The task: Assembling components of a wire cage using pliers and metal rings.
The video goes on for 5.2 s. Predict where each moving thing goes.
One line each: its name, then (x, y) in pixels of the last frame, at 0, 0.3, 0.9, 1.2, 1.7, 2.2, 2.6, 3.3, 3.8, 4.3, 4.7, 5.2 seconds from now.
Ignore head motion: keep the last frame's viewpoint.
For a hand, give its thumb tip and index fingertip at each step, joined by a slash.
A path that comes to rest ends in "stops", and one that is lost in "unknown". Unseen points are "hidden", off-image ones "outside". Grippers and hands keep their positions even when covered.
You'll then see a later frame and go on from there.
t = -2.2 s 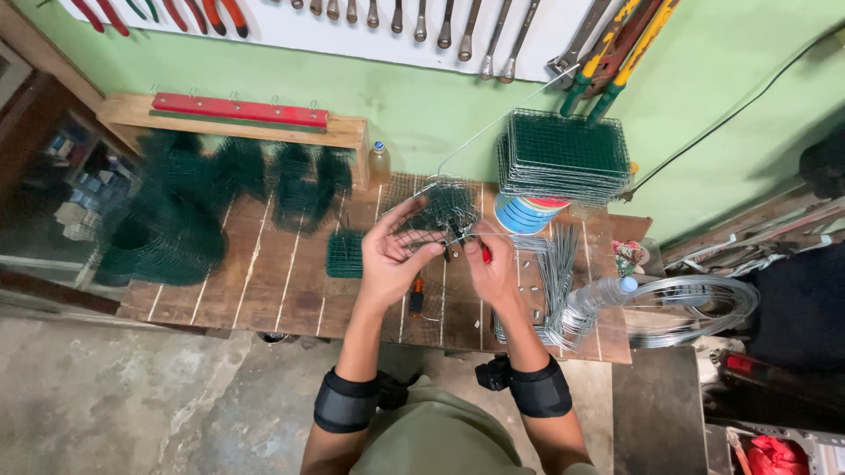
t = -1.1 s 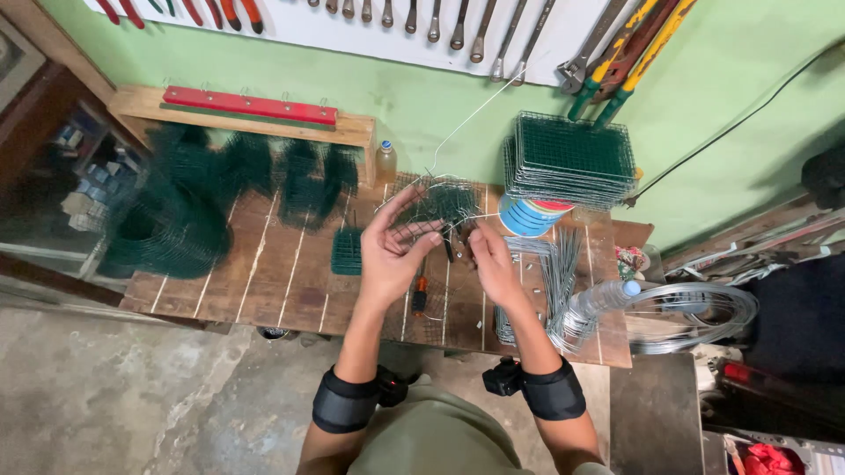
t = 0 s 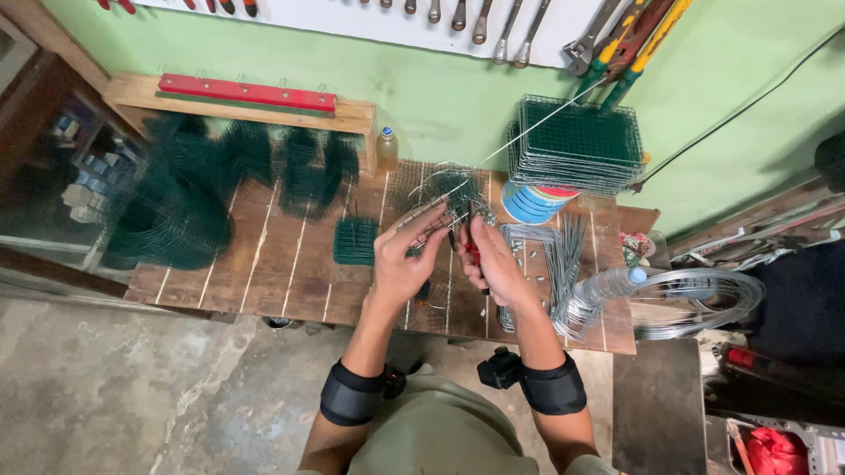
red-handled pliers: (473, 247) (473, 249) (473, 243) (469, 244) (498, 236) (508, 217) (502, 220) (509, 205) (477, 201) (461, 205) (447, 230) (418, 235)
mesh panel with bent wire frame: (430, 198) (431, 200) (432, 197) (432, 197) (433, 196) (444, 207) (429, 201) (434, 199) (409, 190) (399, 191) (374, 181) (373, 183)
left hand: (443, 230)/(440, 204) (442, 230)/(431, 193) (453, 235)/(424, 185) (449, 233)/(422, 185) (449, 236)/(422, 184) (424, 219)/(430, 209) (417, 208)/(417, 199) (435, 222)/(437, 206) (401, 210)/(396, 191) (393, 212)/(391, 196) (361, 204)/(357, 193) (360, 207)/(357, 191)
right hand: (479, 218)/(466, 244) (482, 220)/(468, 246) (490, 221)/(477, 247) (483, 221)/(472, 244) (479, 221)/(475, 217) (479, 211)/(482, 216) (474, 216)/(477, 211) (486, 191)/(487, 194) (450, 191)/(452, 180) (436, 193)/(435, 185) (422, 216)/(425, 203) (390, 226)/(389, 207)

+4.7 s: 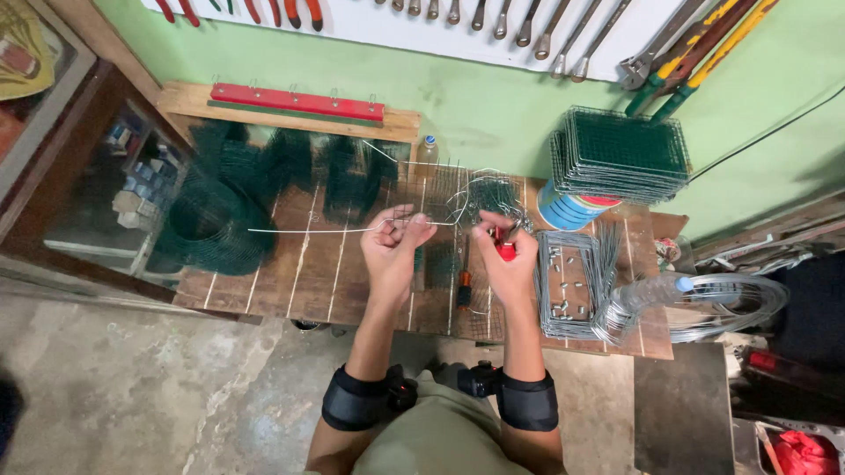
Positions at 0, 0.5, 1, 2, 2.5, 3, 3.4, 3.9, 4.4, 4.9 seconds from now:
red-handled pliers: (503, 245) (484, 252) (523, 229) (524, 220) (514, 217) (508, 216) (508, 218) (503, 217) (499, 218) (474, 261)
mesh panel with bent wire frame: (432, 195) (436, 199) (448, 223) (451, 227) (442, 226) (440, 224) (436, 219) (436, 219) (430, 215) (420, 208)
left hand: (419, 218)/(414, 207) (421, 222)/(416, 206) (435, 246)/(434, 232) (439, 248)/(441, 236) (439, 249)/(442, 239) (435, 246)/(438, 237) (426, 240)/(428, 230) (429, 243)/(432, 231) (423, 236)/(427, 228) (407, 231)/(408, 224)
right hand: (479, 231)/(481, 218) (455, 242)/(455, 224) (495, 217)/(492, 205) (494, 216)/(494, 218) (483, 209)/(487, 213) (479, 206)/(482, 214) (482, 206)/(483, 210) (476, 199)/(478, 204) (475, 199)/(475, 204) (444, 252)/(450, 231)

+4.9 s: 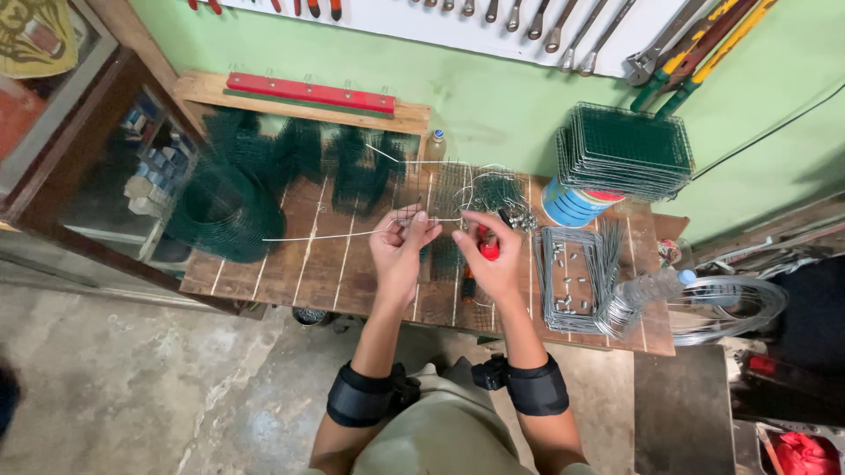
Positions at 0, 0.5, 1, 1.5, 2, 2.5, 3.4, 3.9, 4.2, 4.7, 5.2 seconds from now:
red-handled pliers: (486, 244) (484, 246) (480, 246) (471, 244) (476, 242) (519, 208) (482, 249) (474, 249) stops
mesh panel with bent wire frame: (434, 193) (434, 196) (434, 196) (433, 197) (432, 195) (441, 204) (451, 201) (434, 194) stops
left hand: (422, 214)/(422, 209) (425, 217)/(426, 211) (424, 218)/(423, 210) (421, 218)/(423, 212) (422, 216)/(424, 210) (431, 223)/(433, 216) (443, 225)/(438, 201) (438, 228)/(431, 206) (434, 227)/(422, 205) stops
right hand: (457, 236)/(463, 216) (457, 232)/(461, 213) (454, 232)/(457, 217) (467, 244)/(455, 220) (470, 237)/(457, 217) (488, 190)/(494, 196) (474, 242)/(461, 228) (466, 248)/(459, 222) (465, 246)/(454, 222) stops

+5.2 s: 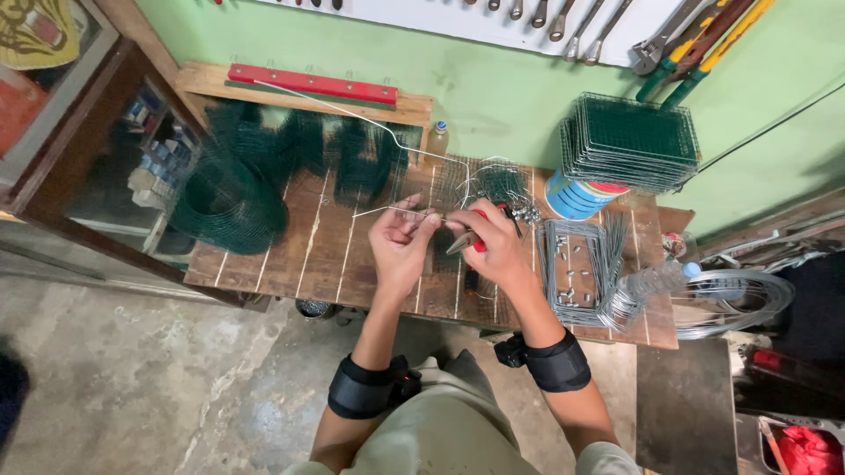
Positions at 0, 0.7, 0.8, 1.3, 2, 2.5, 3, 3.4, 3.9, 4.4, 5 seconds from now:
red-handled pliers: (474, 239) (471, 242) (471, 240) (474, 238) (467, 233) (438, 243) (437, 240) (434, 244) (434, 246) (436, 248) (472, 215)
mesh panel with bent wire frame: (433, 185) (433, 185) (432, 185) (425, 187) (415, 191) (411, 189) (412, 186) (412, 188) (410, 188) (411, 205) (418, 191)
left hand: (433, 218)/(420, 195) (432, 220)/(420, 207) (431, 219)/(420, 206) (435, 220)/(423, 215) (430, 216)/(412, 211) (430, 213)/(409, 196) (430, 213)/(409, 196) (430, 213)/(410, 199) (429, 214)/(409, 199) (429, 216)/(422, 209) (431, 222)/(418, 201)
right hand: (458, 233)/(454, 216) (446, 227)/(451, 217) (443, 229)/(451, 219) (450, 224)/(455, 219) (445, 222)/(449, 221) (449, 221)/(430, 227) (447, 221)/(438, 240) (446, 218)/(430, 217) (445, 219)/(431, 219) (447, 224)/(438, 252) (446, 223)/(462, 202)

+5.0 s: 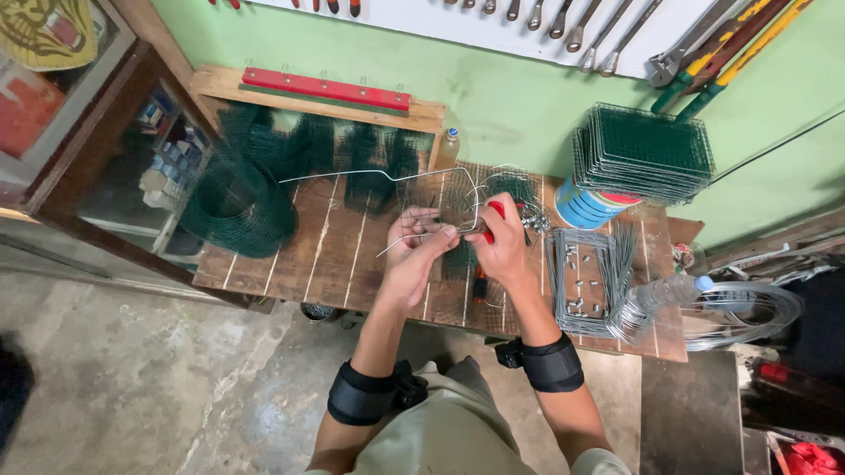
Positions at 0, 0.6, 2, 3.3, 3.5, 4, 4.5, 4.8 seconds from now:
red-handled pliers: (488, 227) (473, 246) (482, 247) (508, 240) (508, 241) (488, 240) (482, 244) (481, 246)
mesh panel with bent wire frame: (434, 202) (428, 200) (422, 197) (462, 196) (467, 184) (446, 185) (437, 187) (437, 189)
left hand: (447, 232)/(434, 211) (446, 230)/(432, 214) (438, 221)/(419, 206) (426, 213)/(386, 172) (458, 230)/(404, 176) (457, 227)/(451, 196) (454, 228)/(444, 196) (453, 228)/(442, 197)
right hand: (463, 234)/(478, 213) (459, 235)/(468, 235) (461, 233)/(466, 242) (504, 217)/(497, 224) (509, 217)/(496, 222) (485, 221)/(474, 222) (475, 226)/(467, 217) (475, 228)/(465, 218)

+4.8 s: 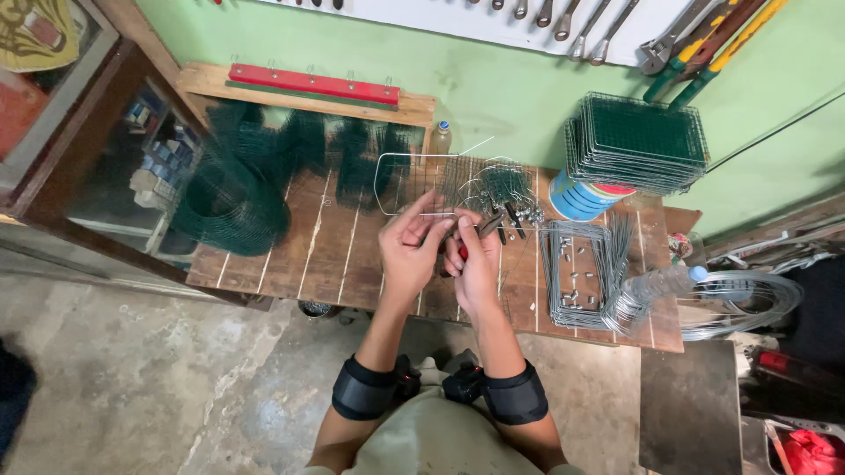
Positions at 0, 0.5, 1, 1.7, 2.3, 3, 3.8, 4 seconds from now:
red-handled pliers: (473, 240) (470, 241) (467, 238) (449, 241) (448, 242) (447, 244) (490, 214) (485, 217)
mesh panel with bent wire frame: (428, 183) (427, 188) (422, 188) (407, 189) (412, 187) (427, 196) stops
left hand: (445, 222)/(433, 191) (442, 222)/(429, 196) (441, 218)/(430, 203) (429, 211)/(418, 187) (438, 215)/(425, 189) (435, 214)/(430, 197) (450, 230)/(439, 194) (448, 228)/(437, 194)
right hand: (466, 222)/(456, 212) (462, 224)/(452, 218) (458, 222)/(449, 215) (450, 229)/(448, 234) (453, 222)/(446, 236) (456, 217)/(443, 249) (463, 234)/(478, 202) (460, 227)/(475, 209)

